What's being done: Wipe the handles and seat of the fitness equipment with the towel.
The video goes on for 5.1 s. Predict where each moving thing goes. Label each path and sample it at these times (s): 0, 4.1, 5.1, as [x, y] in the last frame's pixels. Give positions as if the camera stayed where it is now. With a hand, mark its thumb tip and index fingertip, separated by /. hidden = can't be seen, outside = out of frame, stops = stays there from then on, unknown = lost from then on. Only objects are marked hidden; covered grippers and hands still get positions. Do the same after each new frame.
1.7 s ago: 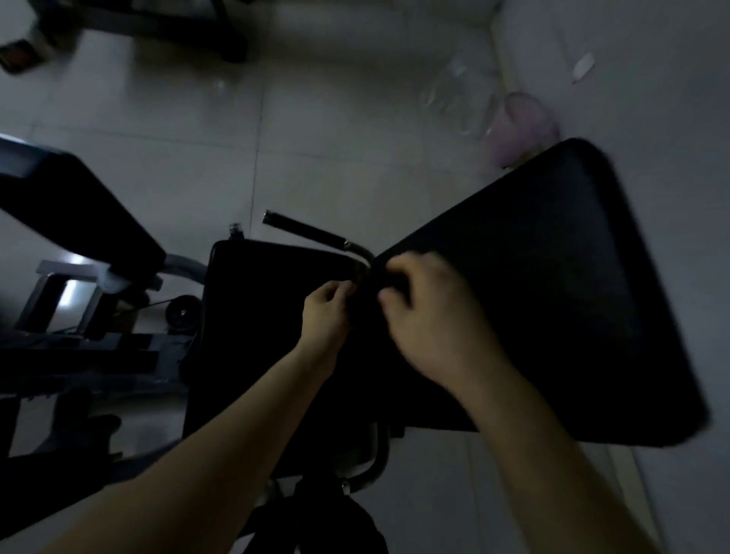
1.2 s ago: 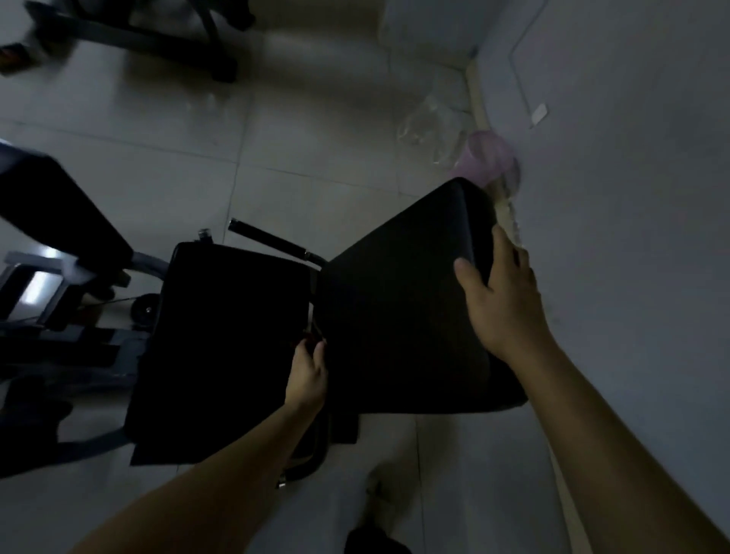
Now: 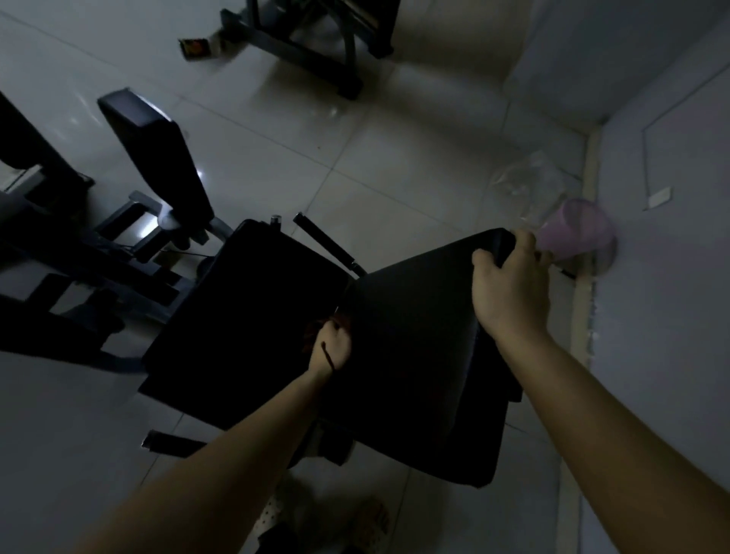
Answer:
dark red towel: [317, 336] [538, 105] [454, 230]
left hand: [345, 320]/[356, 329] [520, 112]/[512, 110] [454, 274]/[465, 270]
right hand: [484, 246]/[513, 227] [571, 88]/[560, 92] [432, 206]/[436, 207]

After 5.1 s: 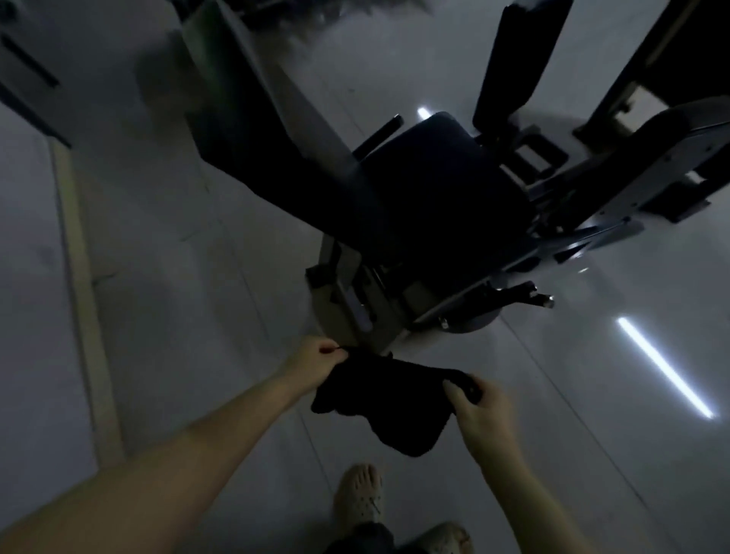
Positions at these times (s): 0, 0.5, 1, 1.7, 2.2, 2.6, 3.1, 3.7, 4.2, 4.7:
dark red towel: [394, 395] [400, 311] [390, 286] [396, 294] [402, 299] [410, 310] [422, 324] [426, 315] [431, 326] [435, 309]
left hand: [345, 353]/[338, 366] [359, 287]/[361, 282] [363, 269]/[350, 263] [384, 282]/[379, 284] [393, 290]/[378, 298] [410, 314]/[414, 322] [414, 317]/[415, 324] [430, 328]/[423, 313] [420, 316]/[428, 317] [435, 329]/[431, 316]
right hand: [444, 381]/[441, 389] [433, 306]/[427, 311] [480, 315]/[477, 307] [466, 321]/[464, 308] stops

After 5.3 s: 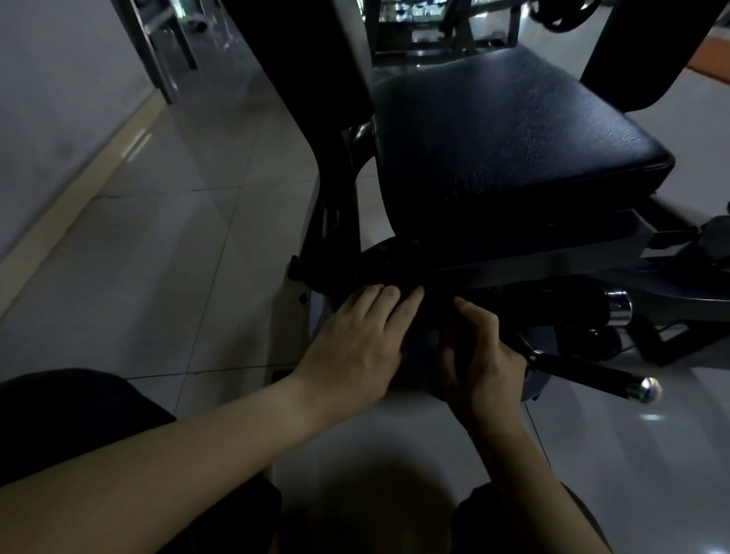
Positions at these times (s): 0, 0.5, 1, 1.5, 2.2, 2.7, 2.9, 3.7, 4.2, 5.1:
dark red towel: [401, 286] [416, 309] [449, 353] [444, 325] [415, 334] [454, 328] [437, 317] [459, 318] [448, 318] [469, 325]
left hand: [398, 347]/[408, 286] [396, 323]/[402, 297] [394, 327]/[410, 283] [423, 327]/[419, 281] [382, 308]/[376, 295] [436, 344]/[437, 288] [413, 326]/[421, 276] [417, 312]/[426, 298] [405, 333]/[425, 284] [462, 304]/[470, 283]
right hand: [444, 332]/[459, 299] [445, 330]/[460, 298] [455, 358]/[447, 361] [435, 350]/[440, 340] [467, 365]/[451, 351] [464, 357]/[453, 348] [418, 316]/[420, 312] [440, 306]/[426, 321] [440, 304]/[424, 304] [473, 305]/[458, 322]

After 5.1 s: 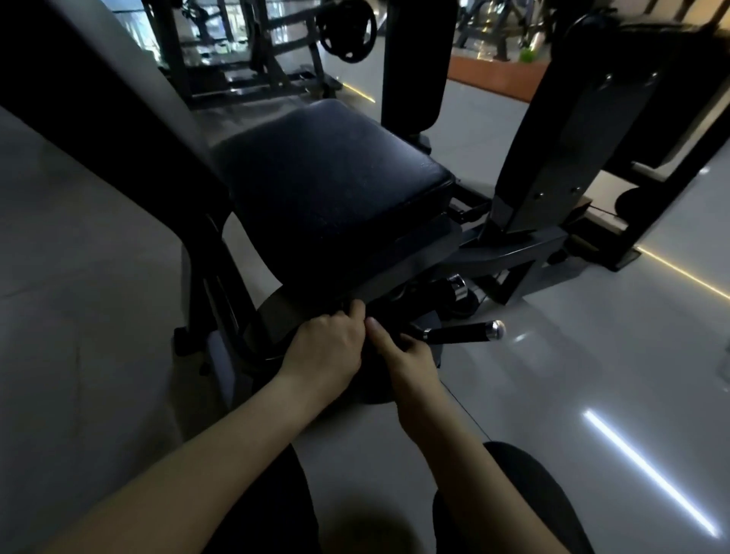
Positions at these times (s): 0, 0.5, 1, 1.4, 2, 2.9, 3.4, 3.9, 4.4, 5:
dark red towel: [371, 337] [395, 329] [406, 326] [412, 326] [403, 331] [436, 336] [430, 330] [483, 314] [447, 314] [443, 351]
left hand: [360, 323]/[359, 302] [386, 342]/[371, 303] [393, 330]/[393, 325] [387, 312]/[389, 298] [398, 294]/[385, 321] [440, 312]/[413, 284] [412, 312]/[406, 283] [468, 307]/[460, 251] [447, 277]/[451, 293] [450, 302]/[454, 299]
right hand: [368, 322]/[362, 338] [443, 302]/[420, 316] [422, 294]/[417, 324] [422, 293]/[422, 325] [414, 321]/[399, 340] [453, 351]/[442, 359] [453, 356]/[442, 368] [503, 329]/[490, 330] [491, 329]/[480, 330] [478, 314]/[451, 316]

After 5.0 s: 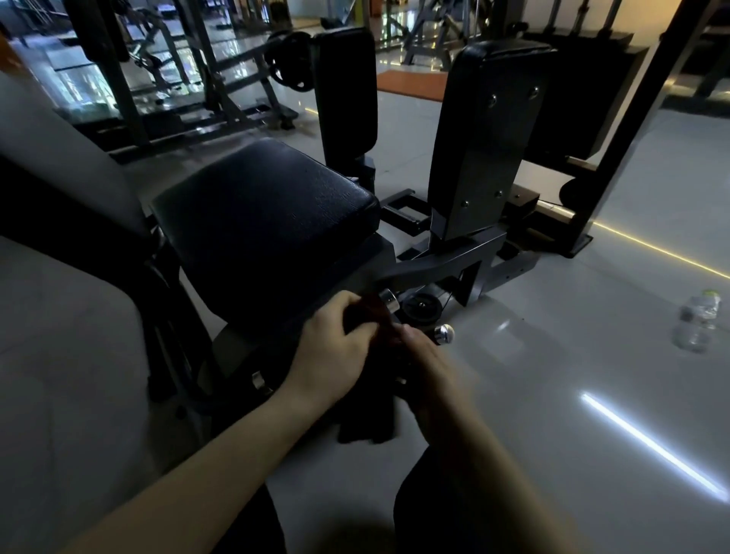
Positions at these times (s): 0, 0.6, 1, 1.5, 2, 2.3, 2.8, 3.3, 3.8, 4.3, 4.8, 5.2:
dark red towel: [372, 366] [372, 314] [389, 345] [361, 306] [390, 313] [366, 306] [374, 312] [352, 353] [370, 320] [287, 362] [344, 310] [345, 385]
left hand: [373, 319]/[378, 315] [352, 319]/[354, 325] [385, 324]/[366, 312] [344, 306]/[337, 330] [341, 306]/[348, 320] [328, 299]/[334, 321] [319, 338]/[297, 356] [281, 349]/[284, 358] [284, 324]/[275, 362] [260, 345]/[271, 363] [333, 345]/[322, 331] [321, 350]/[319, 334]
right hand: [394, 327]/[379, 331] [376, 275]/[370, 284] [375, 316]/[369, 322] [358, 289]/[358, 301] [383, 284]/[374, 298] [362, 306]/[362, 292] [389, 279]/[372, 294] [360, 320]/[351, 330] [356, 332]/[361, 337] [277, 378]/[285, 355] [341, 318]/[346, 308] [348, 343]/[352, 355]

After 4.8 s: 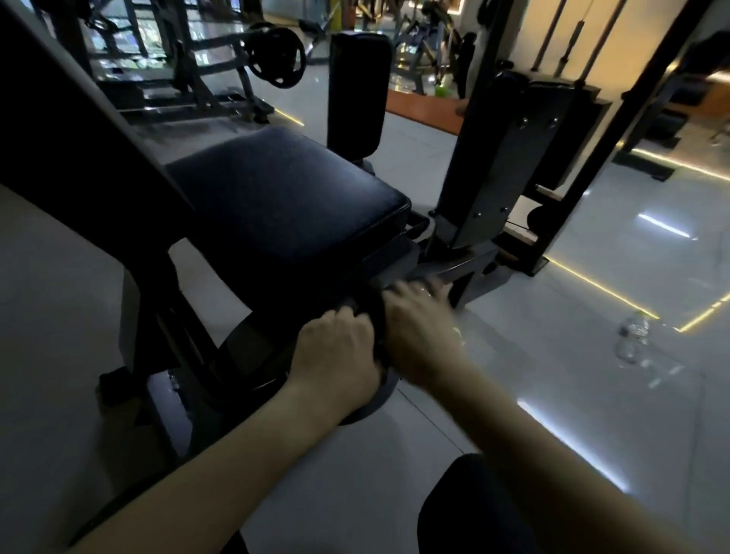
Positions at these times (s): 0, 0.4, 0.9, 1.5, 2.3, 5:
dark red towel: [382, 306] [399, 380] [485, 349] [515, 350] [465, 373] [434, 340]
left hand: [378, 340]/[364, 325] [358, 345]/[355, 329] [365, 353]/[350, 333] [436, 362]/[423, 339] [443, 348]/[424, 340] [426, 344]/[415, 340]
right hand: [381, 313]/[381, 304] [402, 337]/[402, 349] [483, 308]/[483, 308] [512, 322]/[507, 326] [469, 348]/[467, 351] [436, 336]/[437, 318]

